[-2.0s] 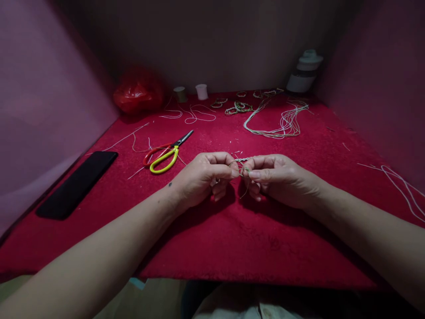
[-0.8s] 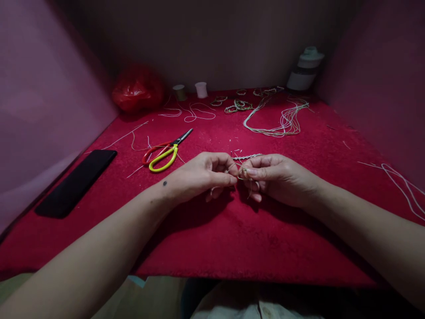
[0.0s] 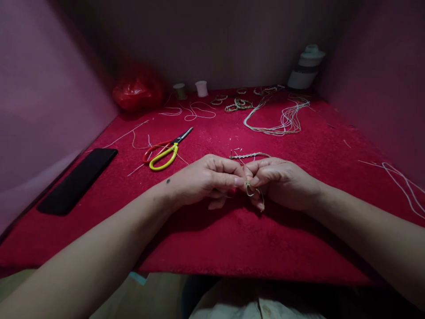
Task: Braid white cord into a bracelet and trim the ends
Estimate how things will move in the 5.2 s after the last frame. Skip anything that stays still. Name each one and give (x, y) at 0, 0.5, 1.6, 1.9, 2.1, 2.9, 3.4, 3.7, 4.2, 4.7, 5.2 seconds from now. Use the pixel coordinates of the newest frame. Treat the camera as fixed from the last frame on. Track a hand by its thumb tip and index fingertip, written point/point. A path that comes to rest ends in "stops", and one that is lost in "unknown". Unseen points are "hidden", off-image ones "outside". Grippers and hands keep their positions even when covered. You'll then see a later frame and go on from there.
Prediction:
braided white-green cord bracelet: (244, 156) (244, 156) (244, 156) (244, 156) (244, 156) (244, 156) (241, 153) (233, 154) (229, 149) (222, 150) (220, 147)
short knotted cord with thin loop: (249, 188) (254, 196) (237, 173) (237, 175) (237, 176) (220, 150) (214, 145) (210, 146) (202, 145) (202, 147) (205, 148)
left hand: (249, 183)/(245, 188) (241, 192)/(243, 199) (235, 160)/(234, 160) (244, 170)/(237, 174) (243, 171)/(234, 176) (219, 149)/(211, 153) (216, 143)/(207, 148) (215, 143)/(207, 149) (214, 140)/(206, 146) (215, 144)/(206, 147) (216, 146)/(208, 149)
right hand: (253, 187)/(253, 189) (257, 195)/(256, 197) (240, 177)/(242, 180) (237, 177)/(244, 183) (237, 178)/(245, 184) (260, 149)/(257, 145) (255, 156)/(251, 155) (247, 154)/(245, 158) (242, 155)/(239, 156) (232, 149)/(240, 153) (233, 148)/(238, 153)

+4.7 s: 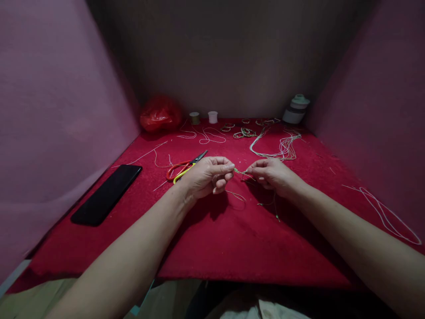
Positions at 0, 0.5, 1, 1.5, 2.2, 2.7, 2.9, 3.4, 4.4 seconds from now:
braided white-green cord bracelet: (250, 175) (249, 174) (266, 170) (277, 169) (274, 162) (277, 165) (277, 176) (278, 191) (281, 195)
short knotted cord with thin loop: (236, 173) (238, 174) (241, 175) (250, 192) stops
left hand: (237, 169)/(230, 171) (238, 170)/(231, 171) (238, 170)/(231, 173) (262, 196)/(261, 194) (253, 193)/(246, 204) (236, 180)/(235, 184) (234, 176)/(233, 178) (238, 178)/(238, 179) (241, 180)/(243, 179)
right hand: (245, 171)/(251, 174) (246, 170)/(250, 175) (258, 159)/(260, 160) (265, 158)/(268, 157) (270, 151)/(273, 149) (268, 154)/(266, 152) (270, 166)/(266, 166) (266, 185)/(267, 192) (250, 182)/(245, 181)

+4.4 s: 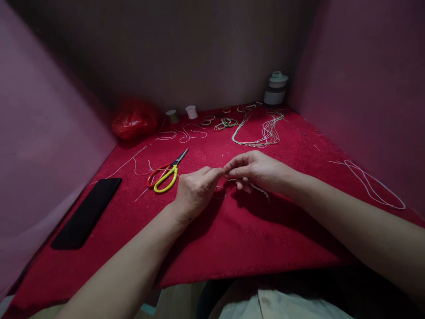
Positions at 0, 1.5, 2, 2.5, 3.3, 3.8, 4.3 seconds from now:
braided white-green cord bracelet: (256, 187) (247, 180) (247, 179) (244, 180) (228, 173) stops
left hand: (221, 176)/(225, 173) (221, 173)/(219, 168) (220, 174)/(219, 177) (219, 168)/(216, 171) (219, 173)/(218, 172) stops
right hand: (229, 176)/(224, 176) (227, 168)/(234, 174) (226, 169)/(234, 175) (226, 169)/(233, 176) (224, 173)/(225, 177) stops

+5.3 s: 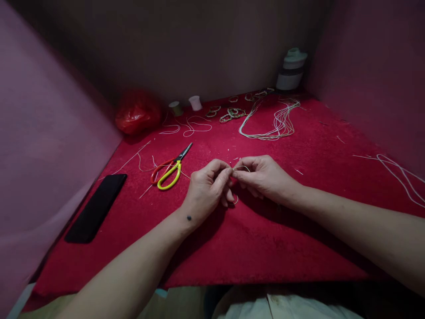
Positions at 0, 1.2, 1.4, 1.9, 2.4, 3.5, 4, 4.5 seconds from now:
braided white-green cord bracelet: (240, 169) (267, 189) (268, 189) (268, 186) (264, 184) (257, 177) (254, 175) (251, 179)
left hand: (233, 170)/(233, 176) (230, 165)/(229, 171) (231, 165)/(229, 171) (231, 165)/(230, 170) (230, 164)/(229, 169) (247, 170)/(243, 176) (251, 175)/(249, 181) (245, 166)/(241, 172)
right hand: (233, 174)/(237, 180) (236, 169)/(239, 180) (235, 170)/(240, 181) (244, 169)/(240, 172) (264, 166)/(257, 167) (253, 175)/(251, 174) (248, 179)/(244, 183) (248, 178)/(247, 183)

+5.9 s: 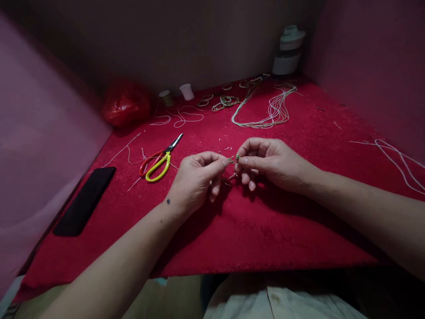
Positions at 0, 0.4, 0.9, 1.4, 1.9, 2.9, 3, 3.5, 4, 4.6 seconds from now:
braided white-green cord bracelet: (236, 170) (236, 171) (237, 170) (237, 171) (239, 175) stops
left hand: (233, 160)/(228, 169) (232, 159)/(226, 172) (234, 159)/(227, 172) (234, 160)/(229, 173) (235, 160)/(231, 174) (239, 165)/(235, 173) (238, 164)/(234, 173) (237, 168)/(233, 172) (243, 168)/(235, 171) (239, 167)/(232, 169)
right hand: (236, 163)/(241, 159) (233, 162)/(240, 160) (235, 161)/(240, 160) (232, 165)/(238, 162) (236, 162)/(238, 163) (238, 160)/(239, 166) (238, 162)/(239, 166) (238, 163)/(239, 169) (236, 164)/(240, 168) (239, 161)/(242, 162)

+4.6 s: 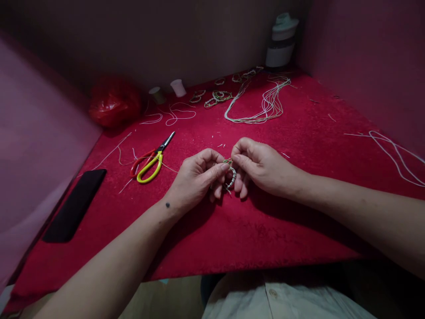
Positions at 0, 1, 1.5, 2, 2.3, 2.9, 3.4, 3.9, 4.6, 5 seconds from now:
right hand: (232, 158)/(234, 160) (224, 170)/(226, 172) (227, 163)/(230, 167) (228, 164)/(230, 163) (223, 166)/(231, 162) (228, 160)/(229, 165) (227, 163)/(230, 168) stops

